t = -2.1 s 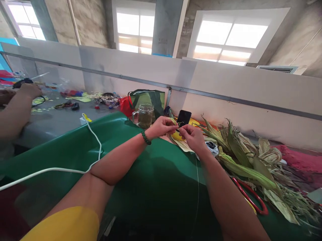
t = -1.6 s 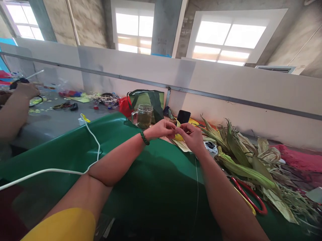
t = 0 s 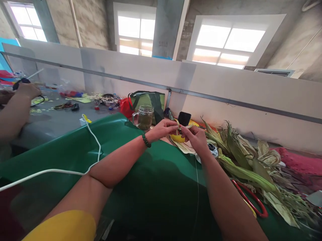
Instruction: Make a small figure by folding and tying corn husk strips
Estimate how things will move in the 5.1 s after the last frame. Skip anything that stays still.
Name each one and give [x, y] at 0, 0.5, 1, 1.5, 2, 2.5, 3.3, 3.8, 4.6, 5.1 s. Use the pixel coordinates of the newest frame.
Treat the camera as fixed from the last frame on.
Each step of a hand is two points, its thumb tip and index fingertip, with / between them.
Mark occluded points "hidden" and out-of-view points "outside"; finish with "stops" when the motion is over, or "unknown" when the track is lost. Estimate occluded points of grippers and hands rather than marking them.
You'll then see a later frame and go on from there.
small green corn husk figure: [179, 127] [180, 130] [180, 129] [178, 130] [178, 129] [178, 132] [178, 131] [179, 134] [178, 132] [179, 129]
left hand: [183, 127]/[182, 131] [184, 131]/[179, 134] [182, 126]/[178, 129] [181, 127]/[179, 123] [186, 135]/[181, 134] [184, 133]/[181, 133] [183, 130]/[173, 133] [183, 137]/[179, 140] [185, 133]/[178, 136] [185, 131]/[179, 131]

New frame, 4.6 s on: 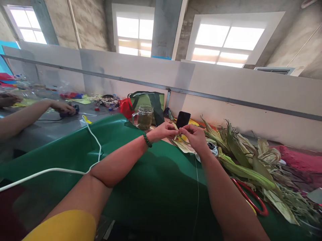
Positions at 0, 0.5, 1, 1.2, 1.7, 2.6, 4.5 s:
small green corn husk figure: [178, 131] [178, 129] [176, 129] [176, 129] [174, 129] [169, 133] [189, 165]
left hand: [184, 132]/[178, 136] [184, 130]/[178, 131] [181, 128]/[176, 129] [179, 123]/[178, 131] [178, 127]/[173, 132] unknown
right hand: [178, 128]/[180, 132] [181, 125]/[179, 133] [178, 131]/[179, 135] [178, 131]/[178, 134] [178, 133]/[177, 127] [170, 137]/[173, 132] unknown

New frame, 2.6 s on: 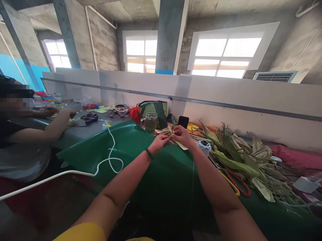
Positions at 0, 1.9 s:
small green corn husk figure: [170, 133] [181, 150]
right hand: [170, 136]/[174, 133] outside

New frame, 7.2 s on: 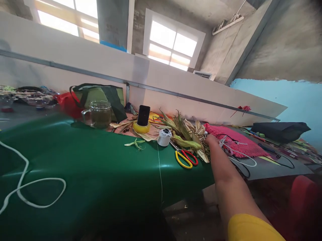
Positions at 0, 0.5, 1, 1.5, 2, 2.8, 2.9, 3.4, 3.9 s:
pale dried corn husk strip: hidden hidden [184, 111] [129, 117] [126, 119] [131, 119] [131, 119] [130, 122] [116, 117]

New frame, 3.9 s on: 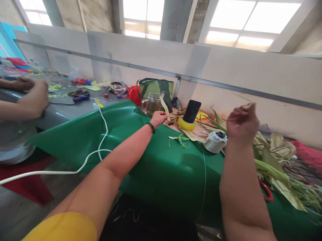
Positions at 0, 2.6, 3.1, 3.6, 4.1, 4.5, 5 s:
pale dried corn husk strip: [165, 107] [195, 135] [190, 134] [190, 139] [183, 140] [176, 115] [181, 116]
scissors with red and yellow handles: [264, 189] outside [228, 195] [212, 184] [240, 184] [245, 189] [246, 187]
left hand: [170, 116]/[168, 117] [193, 137]/[189, 138] [194, 135]/[191, 138] [196, 139]/[193, 143] [195, 139]/[193, 139] [182, 111]/[181, 112] [186, 122]/[181, 120]
right hand: [243, 104]/[243, 108] outside/[293, 216] [216, 198]/[218, 181] [199, 178]/[207, 179] [227, 175]/[233, 180] [241, 184]/[246, 180] [197, 129]/[195, 124]

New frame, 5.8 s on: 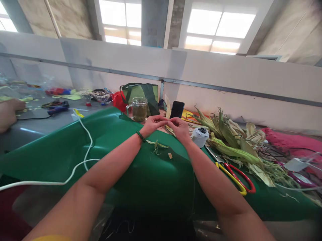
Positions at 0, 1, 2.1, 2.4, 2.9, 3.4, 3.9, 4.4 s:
pale dried corn husk strip: [168, 110] [169, 112] [162, 113] [169, 112] [169, 112] [168, 112] [164, 112] [167, 118]

